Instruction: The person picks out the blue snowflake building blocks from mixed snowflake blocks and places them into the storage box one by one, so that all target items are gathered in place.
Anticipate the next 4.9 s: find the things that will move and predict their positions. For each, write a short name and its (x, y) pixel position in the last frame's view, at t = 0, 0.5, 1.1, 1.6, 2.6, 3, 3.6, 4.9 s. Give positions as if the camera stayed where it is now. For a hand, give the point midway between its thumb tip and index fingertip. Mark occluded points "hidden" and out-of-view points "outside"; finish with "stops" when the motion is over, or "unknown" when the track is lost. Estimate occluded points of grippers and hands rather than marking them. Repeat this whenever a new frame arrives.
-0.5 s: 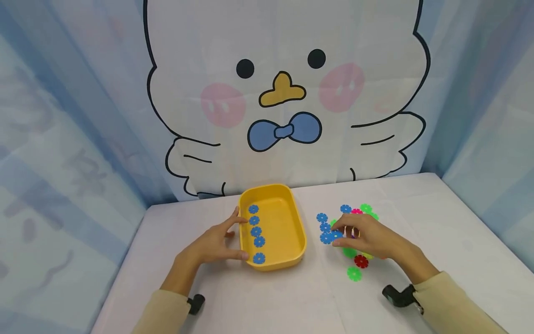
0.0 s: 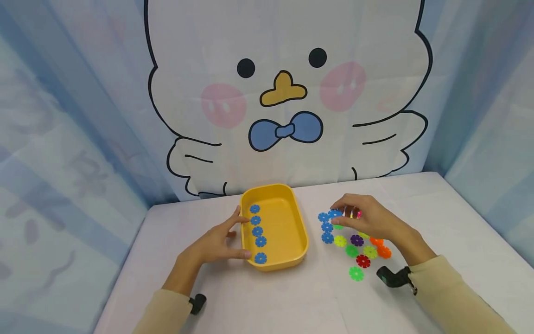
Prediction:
blue snowflake block: (335, 214) (323, 206) (305, 204) (291, 201) (270, 198) (262, 194) (258, 195) (266, 205)
right hand: (333, 217) (321, 210) (302, 207) (289, 204) (268, 199) (260, 195) (257, 196) (264, 202)

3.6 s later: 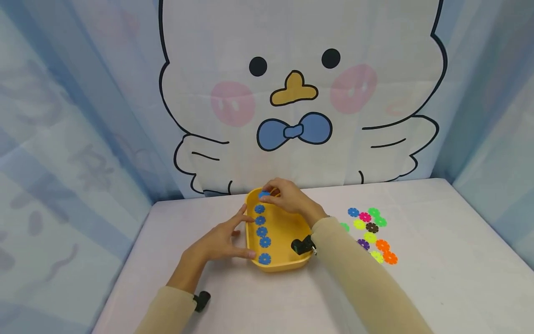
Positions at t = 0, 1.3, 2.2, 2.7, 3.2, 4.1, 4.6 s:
blue snowflake block: (264, 195) (271, 205) stops
right hand: (263, 196) (269, 202) (274, 205) (292, 207) (312, 218) (335, 223) (333, 229)

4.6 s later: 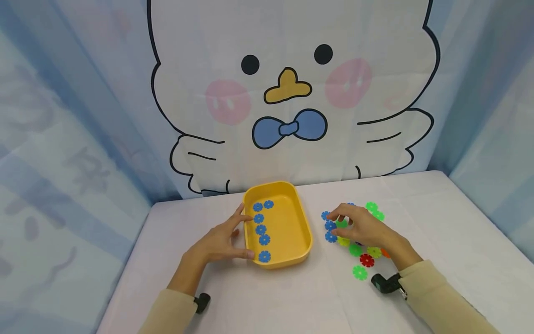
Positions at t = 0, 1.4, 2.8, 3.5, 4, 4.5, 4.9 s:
blue snowflake block: (331, 237) (334, 236) (330, 227) (313, 217) (300, 215) (286, 202) (275, 200)
right hand: (331, 225) (328, 236) (324, 231) (310, 221) (296, 218) (283, 204) (273, 203)

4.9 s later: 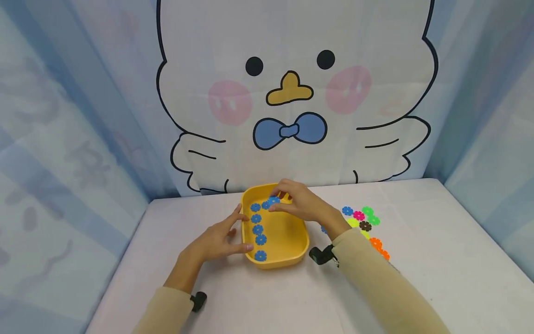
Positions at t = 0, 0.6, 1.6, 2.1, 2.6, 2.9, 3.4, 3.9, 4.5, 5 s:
blue snowflake block: (274, 200) (264, 195) (267, 206) (267, 213) stops
right hand: (271, 203) (262, 198) (264, 209) (263, 214) (264, 210) (267, 211) (278, 215) (292, 210) (310, 207) (320, 210)

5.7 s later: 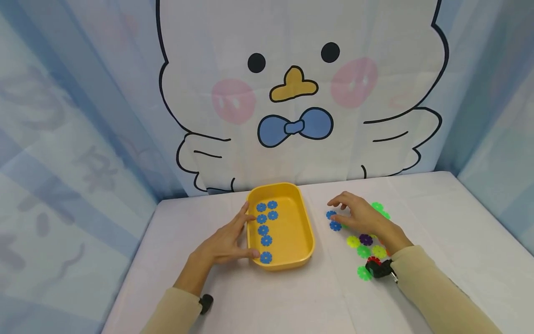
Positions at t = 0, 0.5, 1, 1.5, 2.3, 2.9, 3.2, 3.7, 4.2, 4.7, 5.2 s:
blue snowflake block: (331, 214) (331, 214) (331, 214) (331, 213) (326, 214) (321, 208) (317, 204) (305, 204) (291, 208) (275, 204) (272, 206)
right hand: (331, 212) (329, 211) (328, 212) (326, 214) (322, 212) (317, 207) (314, 204) (303, 205) (289, 209) (273, 204) (269, 207)

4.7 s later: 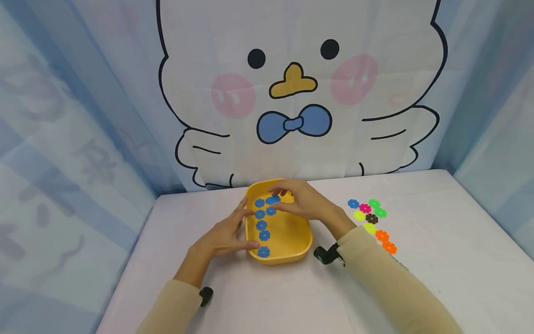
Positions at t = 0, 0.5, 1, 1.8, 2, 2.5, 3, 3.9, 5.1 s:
blue snowflake block: (274, 199) (270, 201) (270, 210) (271, 221) stops
right hand: (271, 200) (267, 203) (268, 210) (267, 219) (268, 220) (268, 221) (271, 219) (305, 215) (332, 221)

